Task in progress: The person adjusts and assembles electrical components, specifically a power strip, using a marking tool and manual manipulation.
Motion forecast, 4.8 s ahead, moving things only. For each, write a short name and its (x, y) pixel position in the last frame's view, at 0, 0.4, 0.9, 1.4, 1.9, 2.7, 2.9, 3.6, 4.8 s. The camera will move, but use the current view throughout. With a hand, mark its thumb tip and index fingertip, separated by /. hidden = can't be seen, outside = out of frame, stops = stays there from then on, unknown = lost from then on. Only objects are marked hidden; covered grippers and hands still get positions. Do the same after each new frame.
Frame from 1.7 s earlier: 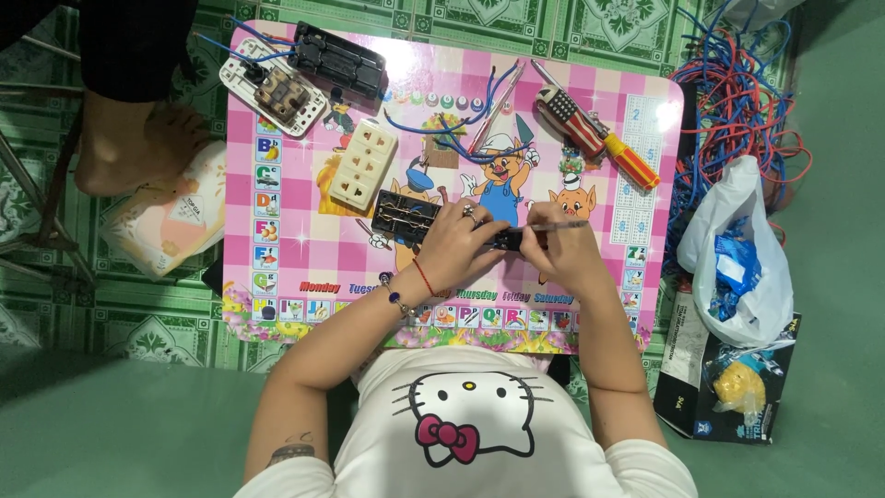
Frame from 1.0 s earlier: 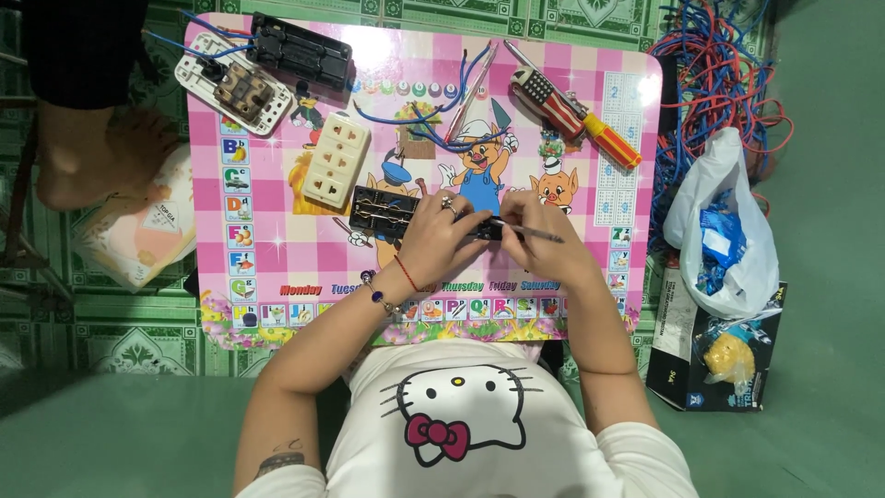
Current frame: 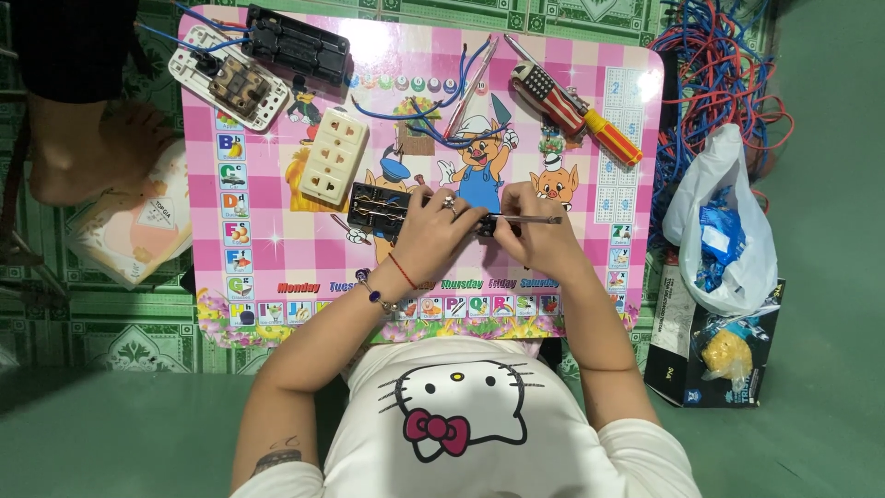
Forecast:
thin metal tool: (526, 219) (532, 206) (550, 201) (521, 219) (525, 220) (542, 228) (531, 228) (539, 230) (600, 197)
small black socket housing: (492, 225) (493, 226) (500, 231) (493, 227) (499, 224) (502, 222) (498, 221) (499, 222) (509, 218)
left hand: (479, 225)/(483, 209) (472, 215)/(469, 213) (469, 213)/(468, 215) (480, 239)/(479, 212) (490, 237)/(489, 209) (492, 235)/(490, 207) (490, 235)/(489, 207) (481, 234)/(471, 226) (465, 214)/(487, 177)
right hand: (499, 217)/(507, 206) (501, 211)/(507, 204) (511, 207)/(520, 205) (495, 227)/(499, 226) (505, 221)/(509, 220) (515, 227)/(519, 216) (507, 224)/(509, 222) (509, 225)/(516, 217) (616, 184)/(588, 188)

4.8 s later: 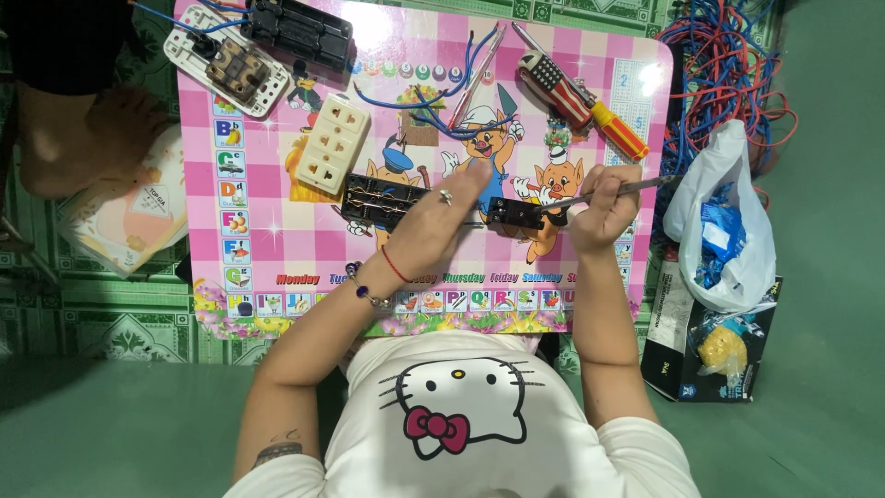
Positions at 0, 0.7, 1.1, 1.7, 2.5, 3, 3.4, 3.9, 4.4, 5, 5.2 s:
thin metal tool: (606, 194) (568, 191) (558, 188) (556, 189) stops
left hand: (469, 208)/(492, 171) (474, 206)/(469, 203) (473, 203)/(470, 201) (473, 221)/(461, 216) (476, 218)/(467, 215) (479, 216)/(470, 215) (481, 209)/(477, 199) (470, 202)/(467, 202) (473, 203)/(472, 205) (481, 204)/(482, 192) (478, 221)/(485, 191)
right hand: (622, 180)/(593, 184) (598, 163)/(568, 183) (588, 155)/(558, 177) (586, 157)/(556, 178) (587, 159)/(556, 179) (585, 160)/(555, 180) (579, 164)/(549, 184) (579, 164)/(549, 183) (577, 164)/(546, 185) (573, 165)/(543, 186) (583, 166)/(547, 180)

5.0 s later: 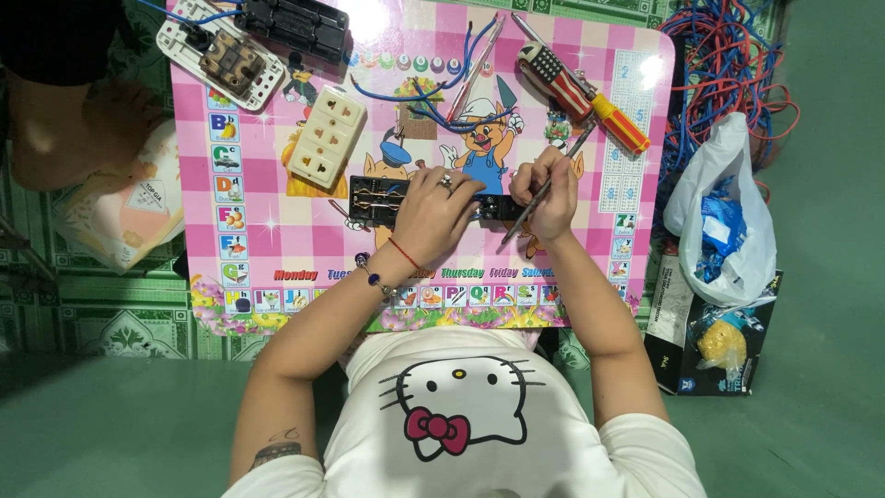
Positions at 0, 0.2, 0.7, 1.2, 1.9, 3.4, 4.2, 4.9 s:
thin metal tool: (546, 187) (550, 186) (561, 166) (557, 176) (523, 196) (524, 205) (525, 221) (521, 215)
left hand: (480, 199)/(482, 186) (477, 216)/(484, 185) (489, 222)/(483, 191) (481, 216)/(470, 212) (489, 219)/(487, 188) (471, 226)/(474, 202) (484, 211)/(470, 209) (481, 209)/(469, 208)
right hand: (574, 159)/(543, 181) (584, 161)/(547, 174) (580, 154)/(560, 157) (555, 169)/(551, 168) (496, 193)/(513, 206) (513, 209)/(497, 204) (499, 223)/(498, 220) (498, 215)/(499, 218)

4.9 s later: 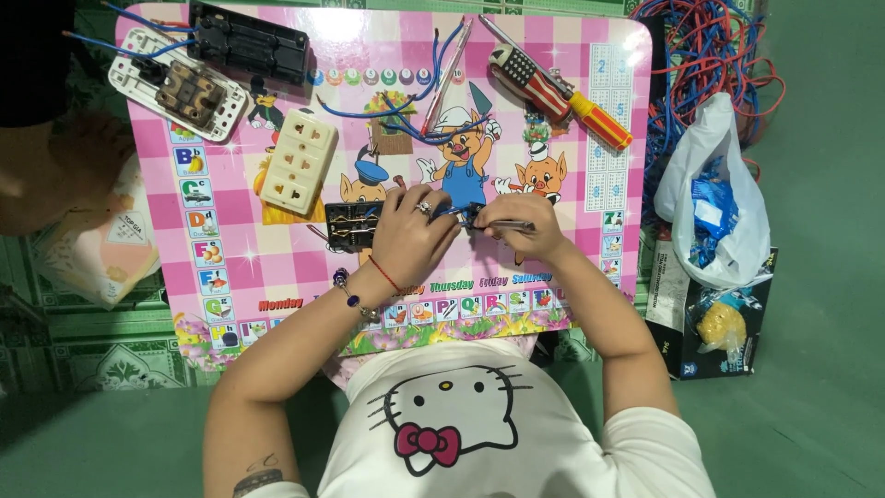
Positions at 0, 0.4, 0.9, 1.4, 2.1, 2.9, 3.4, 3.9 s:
thin metal tool: (503, 224) (497, 225) (497, 226) (490, 235) (499, 225) (536, 197) (508, 183) (518, 194)
right hand: (480, 226)/(482, 228) (477, 231)/(479, 229) (474, 231)/(477, 228) (486, 228)/(474, 231) (478, 225)/(482, 228) (512, 209)/(497, 212) (493, 187)/(519, 216) (493, 186)/(526, 217)

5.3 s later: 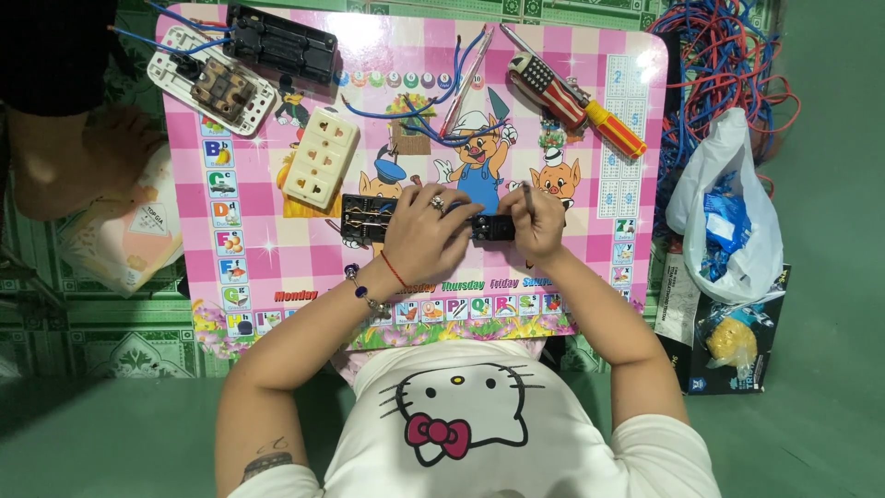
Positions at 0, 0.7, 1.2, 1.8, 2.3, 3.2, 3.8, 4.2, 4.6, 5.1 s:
thin metal tool: (528, 203) (567, 214) (551, 211) (526, 214) (527, 220) (525, 219) (525, 217) (532, 216) (526, 219) (519, 219)
left hand: (473, 227)/(479, 210) (484, 243)/(476, 215) (462, 217)/(467, 213) stops
right hand: (517, 205)/(510, 221) (551, 216)/(520, 208) (510, 217)/(503, 216) (485, 219)/(490, 217) (484, 219)/(493, 214) (489, 224)/(487, 215) (494, 214)/(494, 215) (492, 222)/(486, 215) (486, 223)/(492, 215) (490, 214)/(485, 214)

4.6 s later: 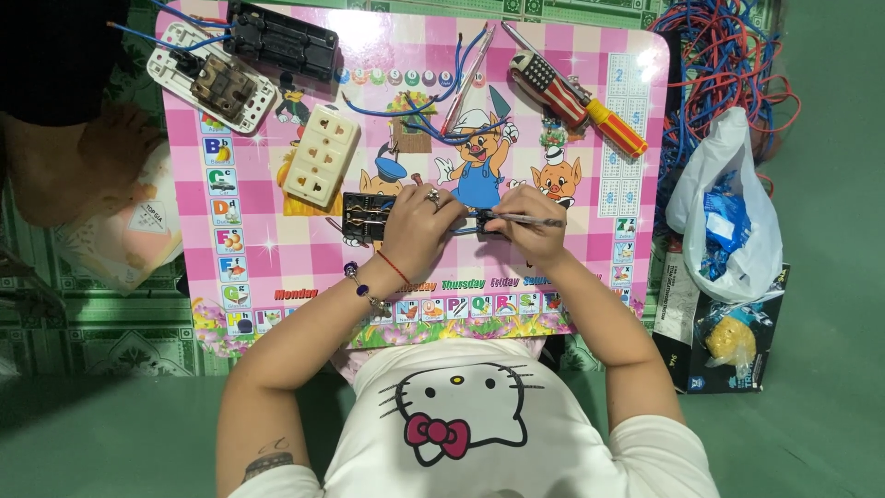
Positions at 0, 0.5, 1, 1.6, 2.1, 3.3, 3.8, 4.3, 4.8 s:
thin metal tool: (526, 219) (519, 218) (525, 210) (525, 214) (526, 219) (556, 197) (554, 199) (537, 224) (518, 233)
left hand: (462, 215)/(464, 213) (459, 216)/(464, 214) (462, 217)/(464, 215) (462, 216)/(463, 214) (457, 218)/(464, 215) (469, 213)/(462, 212) (462, 214)/(455, 216) (470, 233)/(458, 229) (467, 229)/(458, 229)
right hand: (486, 222)/(492, 214) (490, 213)/(485, 213) (507, 214)/(487, 196) (493, 219)/(497, 215) (490, 220)/(496, 213) (533, 213)/(514, 212) (531, 215)/(513, 215) (509, 239)/(496, 230) (493, 240)/(488, 236)

